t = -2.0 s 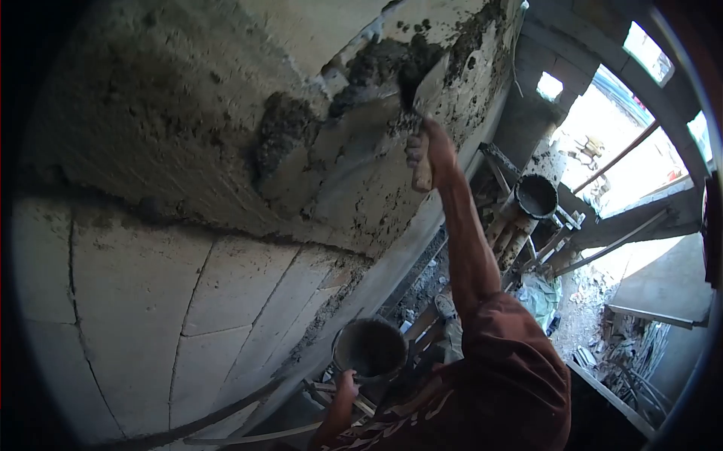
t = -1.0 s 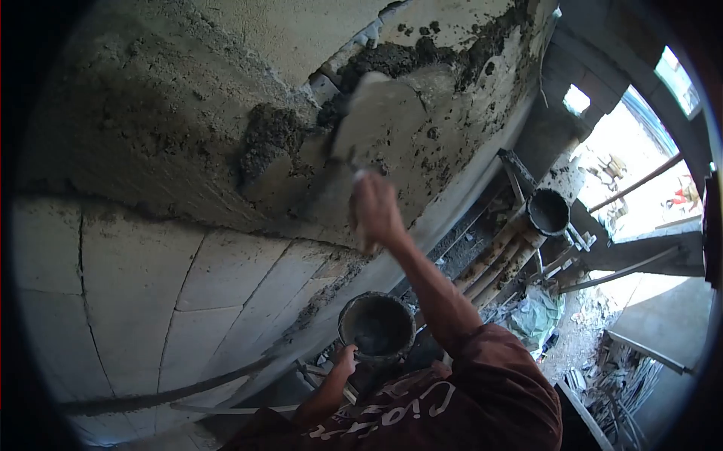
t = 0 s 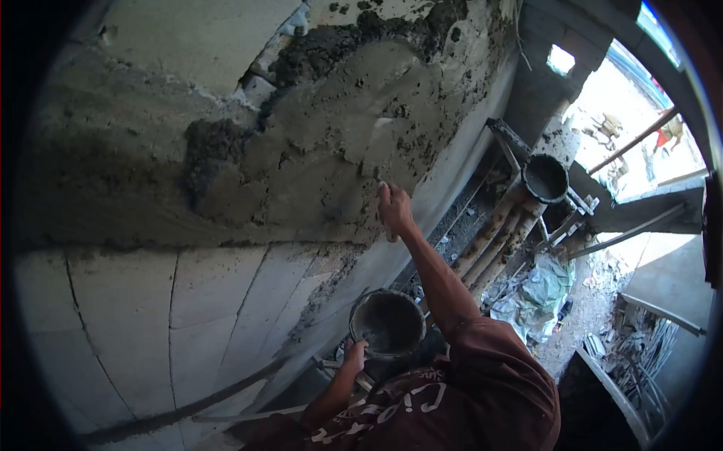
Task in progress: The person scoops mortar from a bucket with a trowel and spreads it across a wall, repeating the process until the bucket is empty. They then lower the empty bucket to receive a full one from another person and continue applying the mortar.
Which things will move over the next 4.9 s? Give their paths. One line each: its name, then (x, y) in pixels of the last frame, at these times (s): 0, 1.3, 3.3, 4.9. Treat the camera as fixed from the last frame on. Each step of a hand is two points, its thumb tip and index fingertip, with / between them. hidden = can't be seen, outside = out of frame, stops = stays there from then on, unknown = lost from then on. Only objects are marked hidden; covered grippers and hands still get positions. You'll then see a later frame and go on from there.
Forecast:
steel trowel with wooden handle: (381, 169) (473, 400) (581, 177) hidden
left hand: (366, 340)/(360, 332) (388, 334)/(387, 318) (218, 249)/(205, 252) unknown
right hand: (381, 183)/(381, 193) (473, 398)/(460, 397) (569, 179)/(571, 183) unknown

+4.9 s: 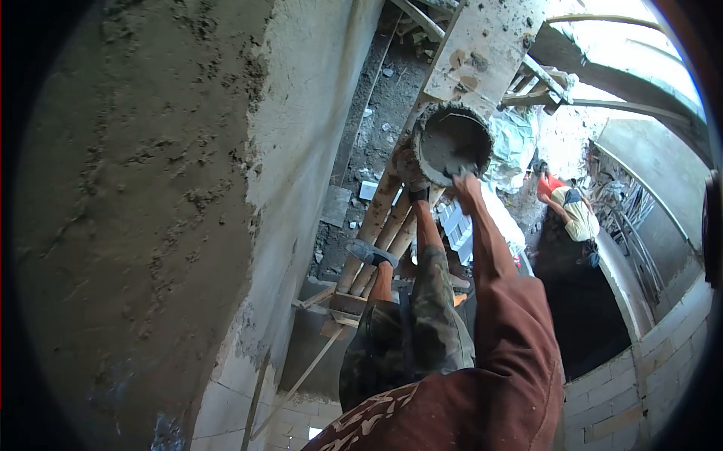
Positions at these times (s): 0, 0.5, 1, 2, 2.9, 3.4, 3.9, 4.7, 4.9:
steel trowel with wooden handle: hidden hidden hidden hidden hidden hidden (478, 229) (186, 406) (258, 357)

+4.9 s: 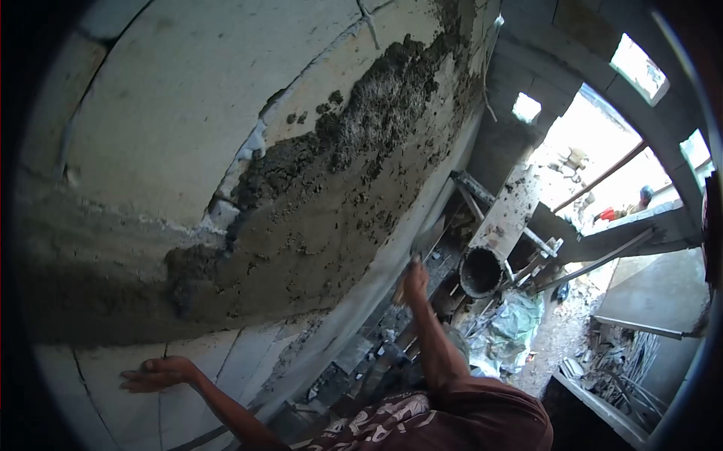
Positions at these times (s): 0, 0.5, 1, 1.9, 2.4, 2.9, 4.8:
steel trowel with wooden handle: (421, 248) (374, 152) (380, 195) hidden hidden (480, 282) hidden
right hand: (414, 256)/(407, 261) (377, 175)/(378, 183) (376, 204)/(372, 212) unknown

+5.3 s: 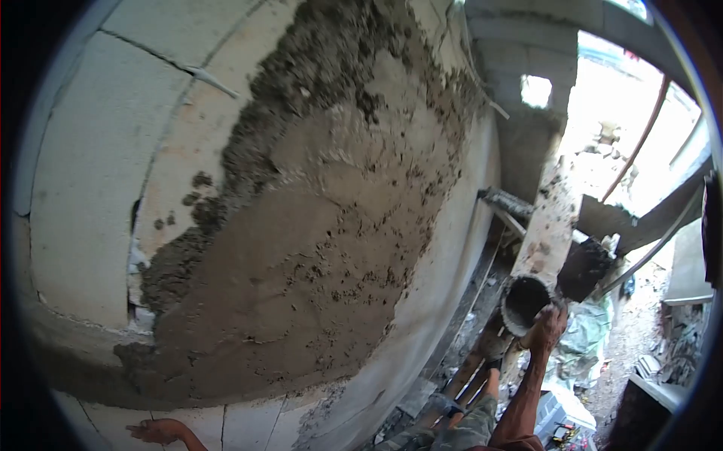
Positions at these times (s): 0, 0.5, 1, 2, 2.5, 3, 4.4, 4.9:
steel trowel with wooden handle: (576, 280) (363, 15) (415, 55) (331, 268) (469, 303) (520, 312) (378, 73) (339, 141)
right hand: (553, 303)/(552, 297) (359, 47)/(370, 40) (418, 62)/(413, 74) (349, 305)/(359, 291) unknown

